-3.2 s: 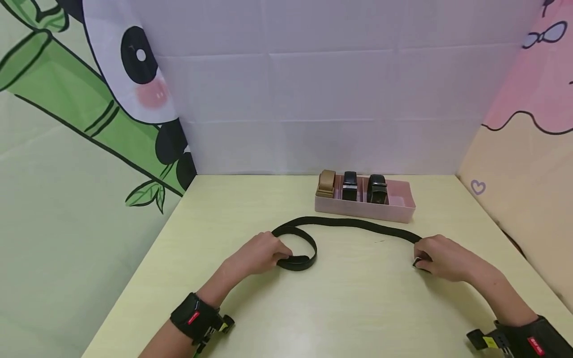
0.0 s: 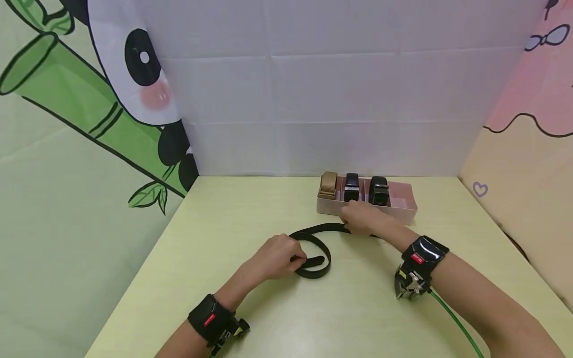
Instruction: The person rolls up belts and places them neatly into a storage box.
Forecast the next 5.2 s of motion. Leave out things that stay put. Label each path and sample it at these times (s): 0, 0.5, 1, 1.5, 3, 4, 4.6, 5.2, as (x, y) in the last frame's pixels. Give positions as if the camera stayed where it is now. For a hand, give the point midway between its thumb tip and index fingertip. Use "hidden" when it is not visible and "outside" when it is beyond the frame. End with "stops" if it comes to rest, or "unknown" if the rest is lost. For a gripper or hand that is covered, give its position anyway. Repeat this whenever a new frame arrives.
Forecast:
black belt with silver buckle: (329, 228) (358, 234) (360, 232) (355, 228) (347, 229) (361, 229) stops
left hand: (293, 263) (290, 263) (295, 264) (296, 263) (297, 266) (300, 277) (298, 265) (295, 256)
right hand: (340, 226) (387, 233) (394, 236) (359, 234) (349, 227) (371, 227) (372, 242) (367, 298)

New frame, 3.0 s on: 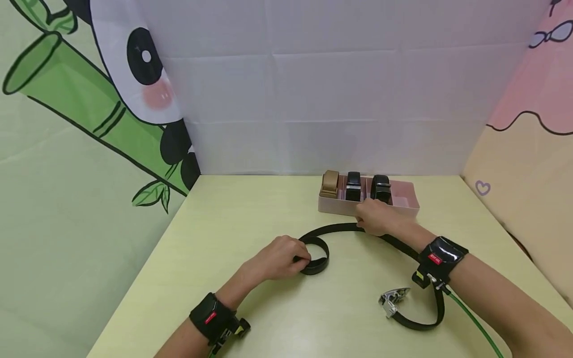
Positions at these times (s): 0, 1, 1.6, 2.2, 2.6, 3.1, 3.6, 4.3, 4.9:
black belt with silver buckle: (349, 228) (363, 228) (361, 229) (360, 226) (349, 223) (343, 226) (337, 228) (315, 237) (314, 242)
left hand: (299, 264) (302, 276) (301, 263) (297, 255) (299, 252) (300, 251) (302, 252) (307, 260) (296, 248)
right hand: (351, 226) (374, 225) (374, 241) (370, 296) (301, 281) (340, 266) (333, 274) (320, 258) (316, 265)

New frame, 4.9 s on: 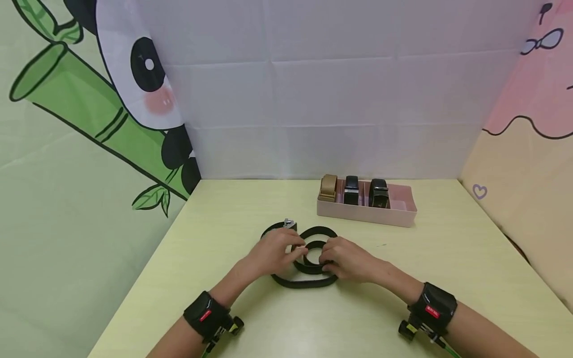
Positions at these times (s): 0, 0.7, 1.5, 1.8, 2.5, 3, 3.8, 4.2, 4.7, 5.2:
black belt with silver buckle: (312, 245) (308, 256) (312, 278) (312, 278) (316, 274) (315, 275) (317, 271) (318, 270) stops
left hand: (294, 250) (275, 241) (285, 268) (284, 276) (261, 256) (254, 243) (273, 265) (269, 250) (282, 257) (280, 263)
right hand: (314, 268) (313, 279) (311, 279) (316, 277) (336, 276) (338, 277) (332, 281) stops

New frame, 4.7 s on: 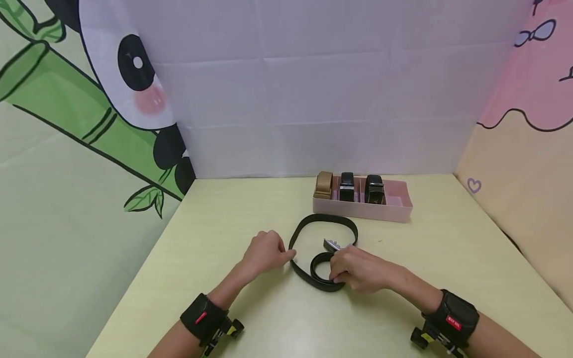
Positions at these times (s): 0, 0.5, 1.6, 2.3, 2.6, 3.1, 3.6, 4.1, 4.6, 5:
black belt with silver buckle: (314, 266) (314, 264) (318, 263) (307, 271) (301, 260) (302, 255) (303, 260) (298, 262) (284, 272) (290, 272)
left hand: (279, 257) (276, 262) (308, 291) (281, 294) (269, 278) (272, 267) (276, 264) (272, 265) (279, 272) (281, 272)
right hand: (326, 281) (326, 280) (318, 288) (348, 270) (363, 285) (315, 333) (313, 287) (306, 286) (275, 296) (289, 273)

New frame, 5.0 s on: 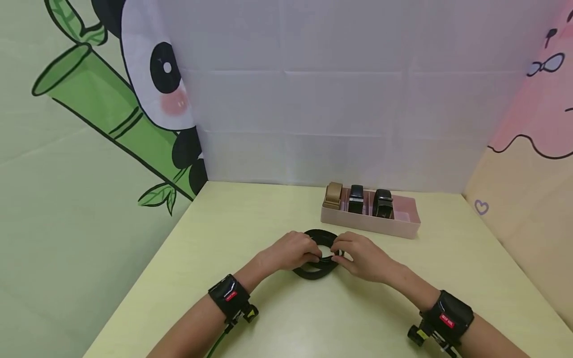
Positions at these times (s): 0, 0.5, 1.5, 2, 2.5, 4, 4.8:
black belt with silver buckle: (321, 259) (317, 257) (322, 264) (318, 269) (319, 261) (324, 267) (324, 270)
left hand: (310, 260) (311, 262) (282, 266) (290, 251) (299, 250) (306, 254) (306, 253)
right hand: (322, 259) (314, 262) (328, 268) (322, 278) (319, 279) (317, 264) (328, 243)

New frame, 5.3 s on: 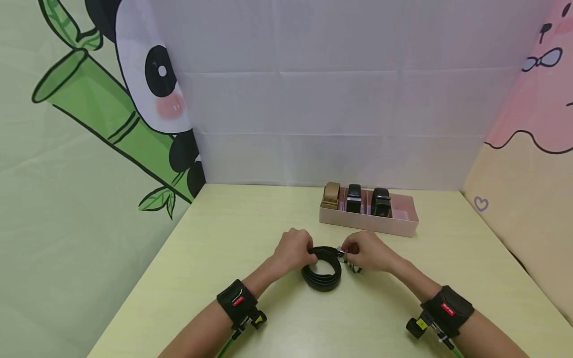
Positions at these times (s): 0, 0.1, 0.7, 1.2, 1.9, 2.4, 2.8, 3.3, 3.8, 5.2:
black belt with silver buckle: (323, 270) (323, 270) (320, 270) (327, 242) (333, 233) (344, 234) (365, 223) (385, 211) (391, 195) (408, 198)
left hand: (304, 257) (305, 258) (304, 254) (312, 224) (315, 214) (328, 214) (345, 209) (373, 215) (378, 200) (395, 204)
right hand: (334, 253) (334, 255) (330, 263) (340, 243) (344, 238) (346, 233) (367, 221) (378, 214) (385, 201) (401, 204)

